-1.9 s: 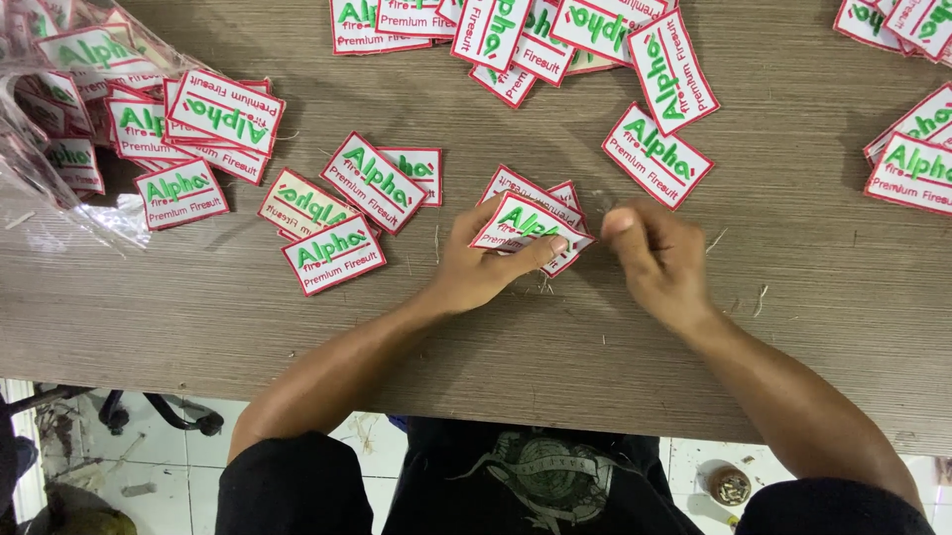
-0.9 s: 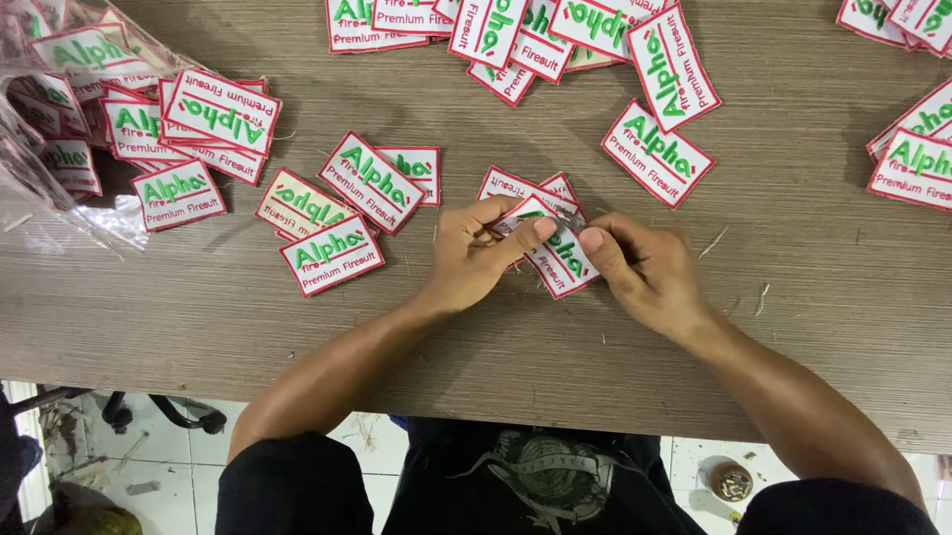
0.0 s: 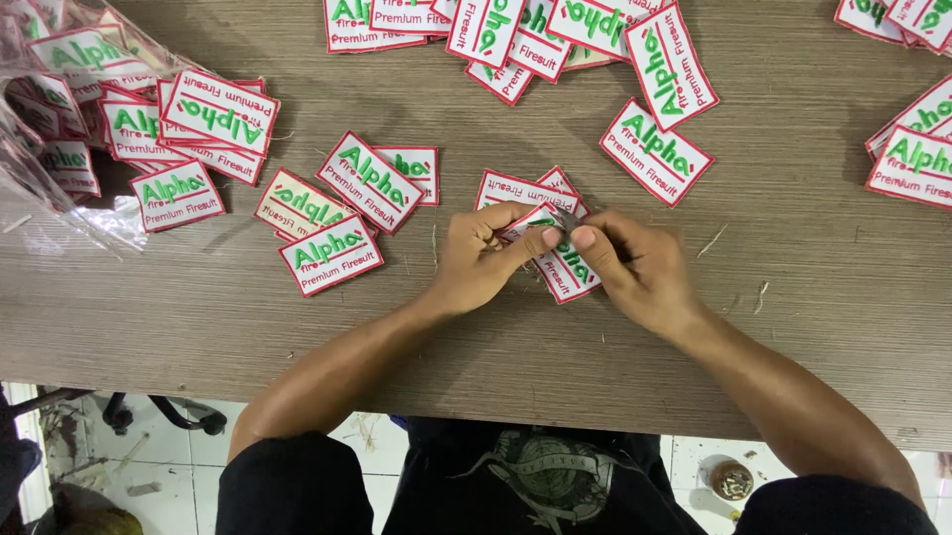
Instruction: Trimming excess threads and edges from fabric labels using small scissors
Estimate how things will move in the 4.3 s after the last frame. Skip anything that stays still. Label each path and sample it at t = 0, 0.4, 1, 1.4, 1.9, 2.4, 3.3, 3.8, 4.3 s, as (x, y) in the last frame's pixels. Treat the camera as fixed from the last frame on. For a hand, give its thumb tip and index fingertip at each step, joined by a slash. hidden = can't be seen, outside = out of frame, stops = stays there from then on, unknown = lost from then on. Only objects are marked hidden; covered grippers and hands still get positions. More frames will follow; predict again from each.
small yellow-handled thread snips: (574, 224) (586, 228) (604, 234) (616, 238) (616, 239) (615, 239) (617, 238) (609, 244) (614, 236)
red-bordered Alpha fabric label: (555, 253) (558, 251) (524, 257) (527, 265) stops
left hand: (548, 233)/(549, 224) (549, 235)/(549, 222) (548, 234)/(550, 218) (555, 239)/(562, 229) (551, 242)/(563, 230) (552, 244)/(563, 232) (556, 243)/(564, 233) (563, 247)/(571, 234) (557, 251)/(565, 241)
right hand: (582, 224)/(578, 250) (613, 208)/(599, 242) (617, 207)/(605, 238) (597, 226)/(603, 248) (596, 227)/(605, 245) (595, 226)/(605, 249) (595, 222)/(605, 253) (564, 252)/(572, 227) (597, 231)/(605, 240)

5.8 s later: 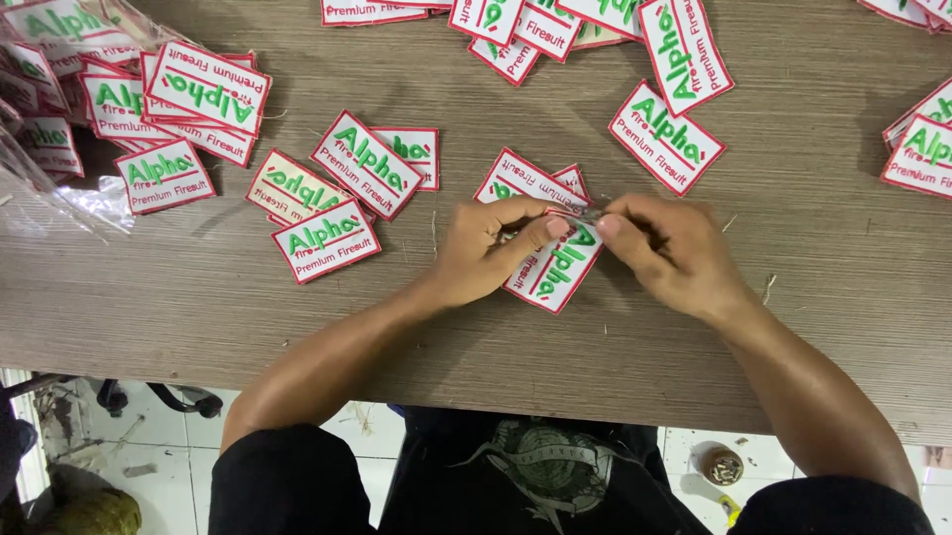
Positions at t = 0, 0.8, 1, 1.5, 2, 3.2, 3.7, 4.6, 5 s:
small yellow-handled thread snips: (610, 220) (604, 228) (604, 229) (606, 219) (673, 199) (630, 229) (619, 228) (605, 236) (613, 228)
red-bordered Alpha fabric label: (553, 262) (553, 265) (554, 266) (554, 263) (584, 194) (553, 239) (553, 240) (556, 250) (553, 237)
left hand: (558, 223)/(568, 221) (563, 232)/(562, 238) (564, 234)/(560, 247) (570, 229)/(568, 232) (570, 248)/(567, 198) (566, 239)/(576, 222) (566, 244)/(572, 229) (570, 252)/(568, 243) (561, 242)/(567, 221)
right hand: (608, 214)/(607, 244) (585, 217)/(592, 240) (586, 215)/(593, 239) (598, 208)/(599, 232) (622, 178)/(619, 204) (607, 226)/(624, 237) (597, 220)/(617, 242) (580, 228)/(596, 249) (591, 222)/(608, 238)

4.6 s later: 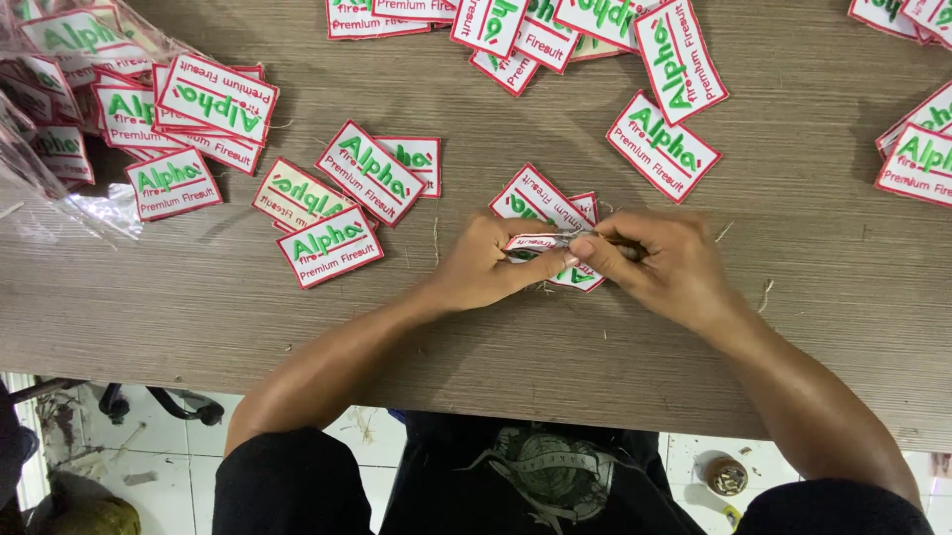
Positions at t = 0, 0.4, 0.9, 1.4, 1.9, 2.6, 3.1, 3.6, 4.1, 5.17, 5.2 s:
small yellow-handled thread snips: (602, 242) (610, 234) (602, 230) (616, 232) (616, 231) (606, 229) (605, 226) (600, 230) (599, 230) (589, 227) (589, 227)
red-bordered Alpha fabric label: (555, 256) (552, 243) (567, 248) (565, 246) (567, 243) (569, 246) (568, 248) (573, 253) stops
left hand: (568, 258)/(566, 249) (559, 248)/(565, 228) (556, 235)/(562, 226) (542, 229)/(548, 221) (542, 231)/(547, 225) (552, 232)/(556, 225) (549, 226)/(552, 223) (557, 226)/(550, 240) (554, 225)/(548, 243) (554, 224)/(559, 217) (554, 224)/(558, 217)
right hand: (578, 234)/(594, 255) (588, 228)/(605, 244) (585, 230)/(598, 241) (602, 225)/(613, 248) (594, 215)/(607, 245) (586, 216)/(602, 244) (590, 214)/(602, 244) (584, 219)/(594, 241) (582, 220)/(592, 240) (590, 222)/(588, 246) (589, 222)/(588, 247)

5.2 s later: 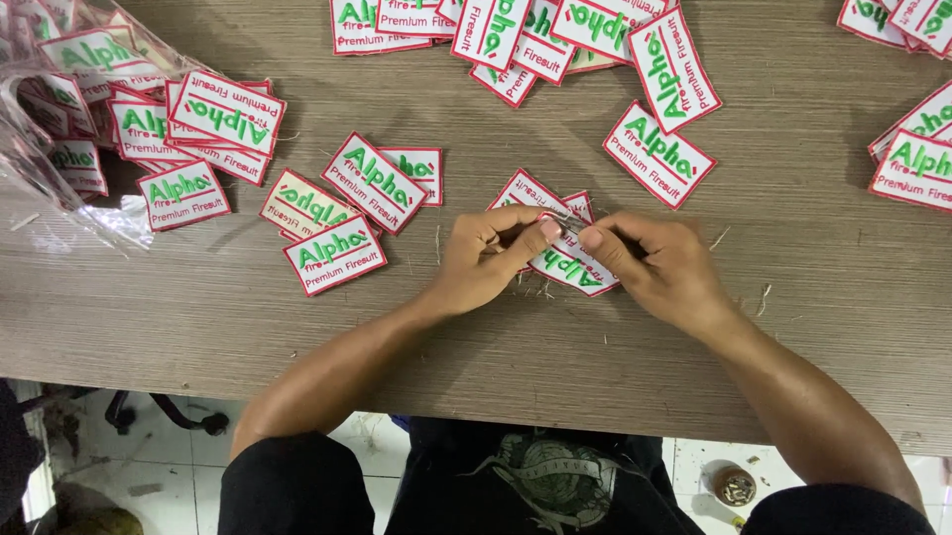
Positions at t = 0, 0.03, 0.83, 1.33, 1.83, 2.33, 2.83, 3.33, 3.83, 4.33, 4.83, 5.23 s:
small yellow-handled thread snips: (586, 232) (586, 232) (583, 231) (625, 243) (684, 194) (623, 237) (642, 212) (636, 215) (696, 199) (700, 185) (630, 227) (640, 206)
red-bordered Alpha fabric label: (573, 257) (573, 257) (572, 265) (561, 245) (621, 198) (563, 225) (563, 216) (535, 216) (610, 192) outside stops
red-bordered Alpha fabric label: (530, 199) (530, 199) (530, 199) (530, 199) (530, 199) (530, 199) (530, 199) (530, 199) (530, 199) (530, 199) (557, 226) (560, 228)
red-bordered Alpha fabric label: (657, 155) (657, 155) (657, 155) (657, 155) (657, 155) (657, 155) (657, 155) (657, 155) (657, 155) (650, 141) (627, 115) (627, 115)
red-bordered Alpha fabric label: (373, 183) (373, 183) (373, 183) (373, 183) (373, 183) (373, 183) (373, 183) (373, 183) (373, 183) (373, 183) (385, 176) (395, 181)
red-bordered Alpha fabric label: (416, 172) (416, 172) (416, 172) (416, 172) (416, 172) (416, 172) (416, 172) (416, 172) (416, 172) (416, 172) (420, 165) (436, 172)
left hand: (552, 229)/(557, 223) (552, 229)/(557, 222) (558, 235)/(567, 232) (550, 211)/(552, 198) (410, 169)/(484, 216) (532, 205)/(529, 191) (538, 195)/(532, 187) (551, 205)/(530, 199) (516, 193)/(523, 180) (490, 189)/(510, 149) (537, 213)/(531, 194) (567, 243)/(560, 230)
right hand: (587, 227)/(586, 251) (586, 227)/(586, 251) (584, 231)/(584, 253) (585, 249)/(601, 253) (649, 198)/(646, 203) (594, 245)/(593, 238) (601, 224)/(607, 231) (578, 235)/(591, 222) (656, 185)/(655, 197) (684, 186)/(690, 161) (590, 218)/(587, 190) (603, 201)/(612, 175)

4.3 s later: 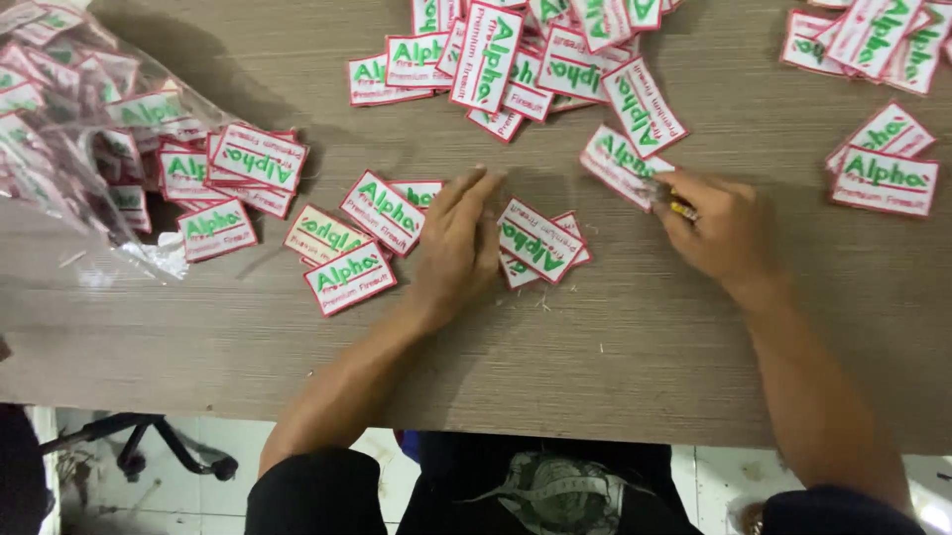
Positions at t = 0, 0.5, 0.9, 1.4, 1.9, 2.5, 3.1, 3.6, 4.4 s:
small yellow-handled thread snips: (672, 202) (609, 239) (618, 220) (606, 231) (611, 224) (608, 251) (825, 146) (589, 250) (671, 193)
red-bordered Alpha fabric label: (538, 239) (545, 244) (554, 250) (542, 244) (542, 250) (563, 271) (872, 57) stops
red-bordered Alpha fabric label: (524, 267) (524, 267) (524, 267) (524, 267) (524, 267) (524, 267) (543, 263) (552, 234) (555, 242)
red-bordered Alpha fabric label: (625, 166) (600, 144) stops
red-bordered Alpha fabric label: (384, 213) (393, 206) (403, 209) (399, 208) (414, 203) (437, 192) stops
red-bordered Alpha fabric label: (421, 195) (424, 194) (438, 197) (441, 194) (444, 192) (474, 195) stops
left hand: (486, 212)/(500, 175) (528, 232)/(523, 216) (556, 257)/(549, 246) (537, 235)/(509, 185) (534, 216)/(537, 181) (551, 230)/(541, 227) (538, 278)/(537, 237) (513, 211)/(515, 170) (524, 222)/(524, 203)
right hand: (659, 204)/(661, 181) (574, 233)/(570, 208) (584, 218)/(592, 196) (575, 227)/(579, 207) (573, 232)/(587, 198) (572, 267)/(583, 255) (778, 125)/(774, 138) (561, 266)/(579, 204) (636, 186)/(639, 200)

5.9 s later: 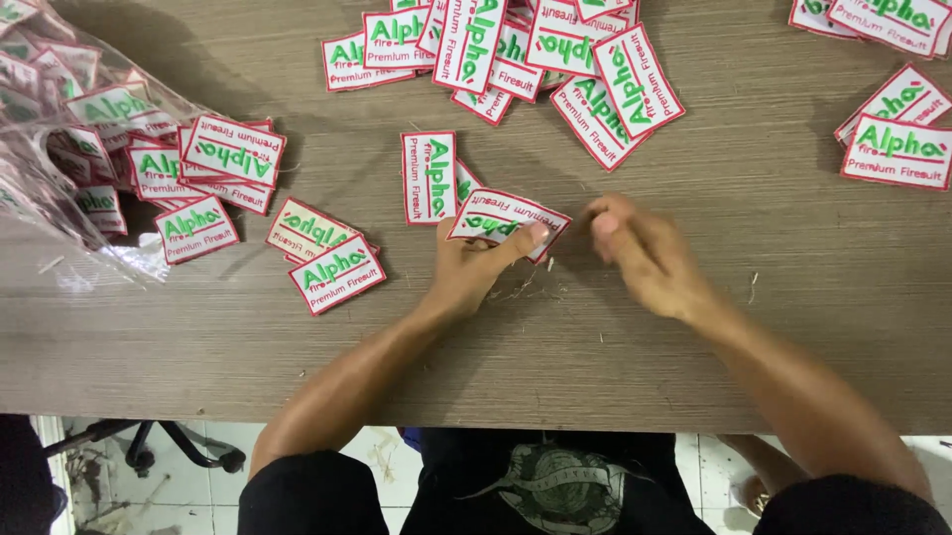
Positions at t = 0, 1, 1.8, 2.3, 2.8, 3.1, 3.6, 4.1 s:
small yellow-handled thread snips: hidden (626, 232) (624, 231) (616, 232) (606, 229) (606, 230) (598, 229) (598, 229)
right hand: (600, 209)/(583, 237) (587, 212)/(595, 247) (585, 212)/(595, 245) (582, 213)/(596, 250) (573, 216)/(590, 244) stops

